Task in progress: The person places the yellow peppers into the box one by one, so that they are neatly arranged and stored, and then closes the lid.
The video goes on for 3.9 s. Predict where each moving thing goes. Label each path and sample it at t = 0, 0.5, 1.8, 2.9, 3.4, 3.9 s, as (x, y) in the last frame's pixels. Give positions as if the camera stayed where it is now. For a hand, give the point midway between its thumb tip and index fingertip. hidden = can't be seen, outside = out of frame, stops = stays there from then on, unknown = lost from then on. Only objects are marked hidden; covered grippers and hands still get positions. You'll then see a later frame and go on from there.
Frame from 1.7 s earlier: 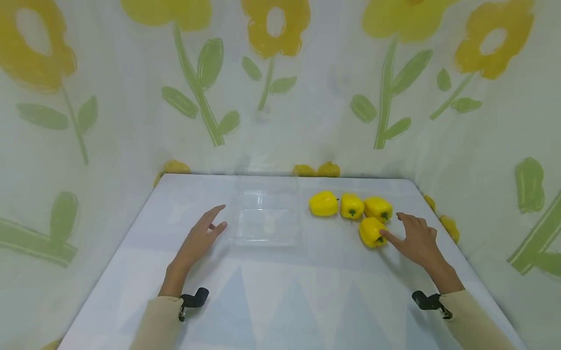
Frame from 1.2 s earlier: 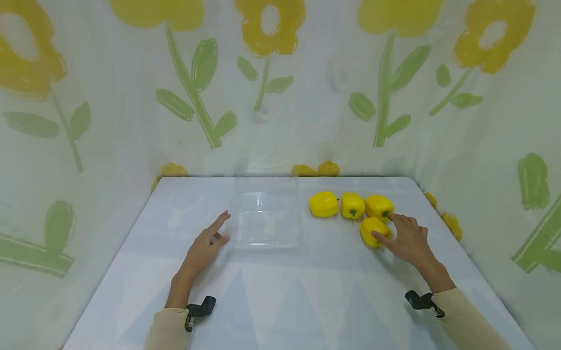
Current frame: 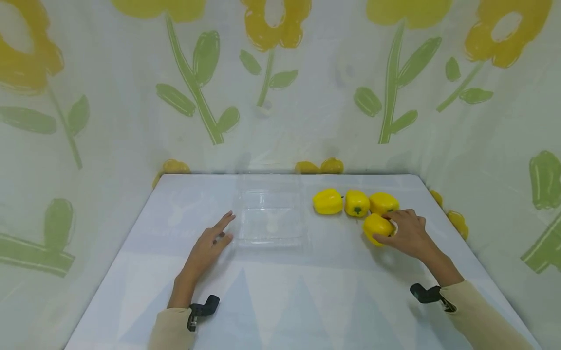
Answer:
yellow bell pepper: (378, 229) (368, 221) (339, 208) (312, 201) (298, 200) (289, 200)
right hand: (378, 227) (368, 220) (338, 207) (310, 202) (296, 200) (287, 201)

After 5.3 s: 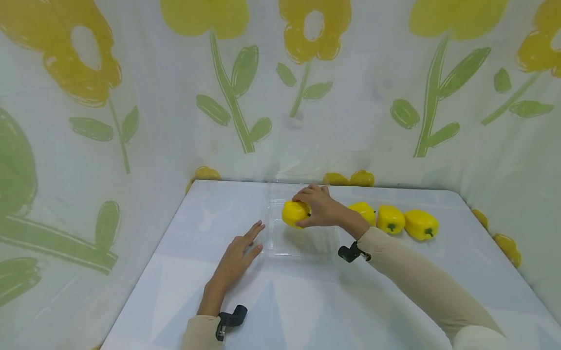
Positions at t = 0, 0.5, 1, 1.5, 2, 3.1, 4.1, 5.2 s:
yellow bell pepper: (295, 214) (289, 215) (283, 217) stops
right hand: (292, 215) (285, 215) (280, 217) (279, 220) (277, 220) (317, 214) (362, 215) (403, 216)

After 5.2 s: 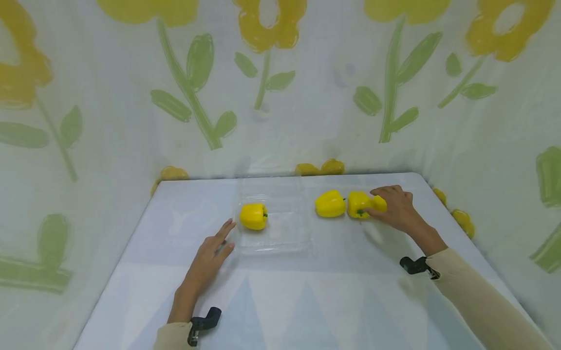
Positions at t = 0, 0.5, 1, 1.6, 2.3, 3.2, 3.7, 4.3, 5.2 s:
yellow bell pepper: (380, 205) (380, 205) (386, 207) (387, 207) (392, 204) (382, 196) (366, 192) (348, 192) (325, 196)
right hand: (368, 203) (380, 202) (384, 203) (389, 204) (395, 201) (384, 195) (369, 192) (351, 192) (327, 197)

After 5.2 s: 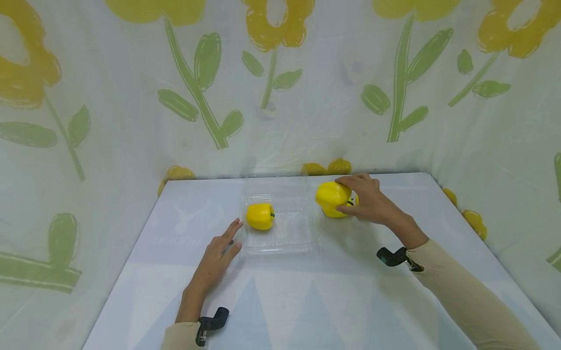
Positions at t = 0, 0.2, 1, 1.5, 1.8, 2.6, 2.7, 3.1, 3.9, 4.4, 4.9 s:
yellow bell pepper: (333, 195) (328, 196) (311, 199) (302, 202) (298, 205) (294, 210) stops
right hand: (335, 197) (330, 198) (312, 200) (303, 202) (299, 205) (294, 210) (294, 210) (293, 211) (294, 211) (312, 200) (336, 197)

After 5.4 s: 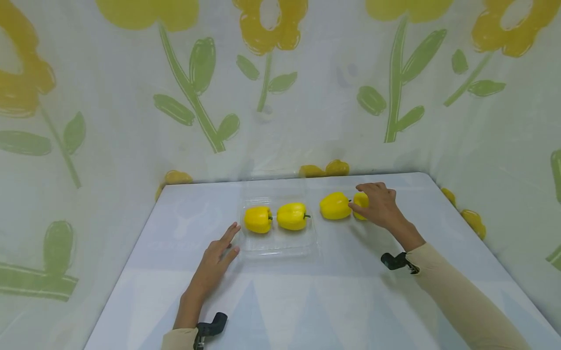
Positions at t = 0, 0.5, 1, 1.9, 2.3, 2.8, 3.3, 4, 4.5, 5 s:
yellow bell pepper: (361, 205) (361, 205) (361, 205) (365, 205) (369, 204) (372, 203) (368, 201) (353, 200) (341, 201) (326, 204)
right hand: (353, 198) (362, 199) (368, 199) (365, 204) (369, 202) (373, 200) (369, 200) (354, 201) (342, 203) (328, 206)

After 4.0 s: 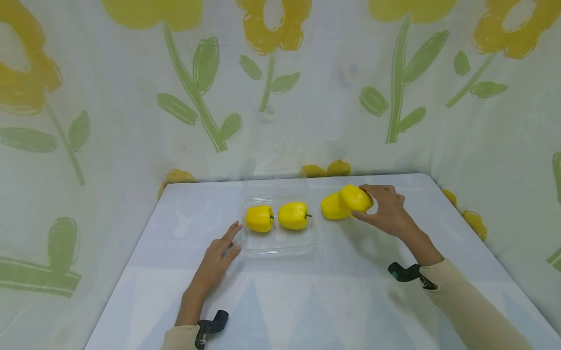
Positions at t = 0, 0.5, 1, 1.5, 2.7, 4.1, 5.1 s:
yellow bell pepper: (355, 199) (343, 200) (329, 203) (315, 207) (291, 216) (261, 229) (258, 235)
right hand: (355, 201) (344, 203) (330, 205) (316, 210) (291, 219) (263, 230) (259, 235)

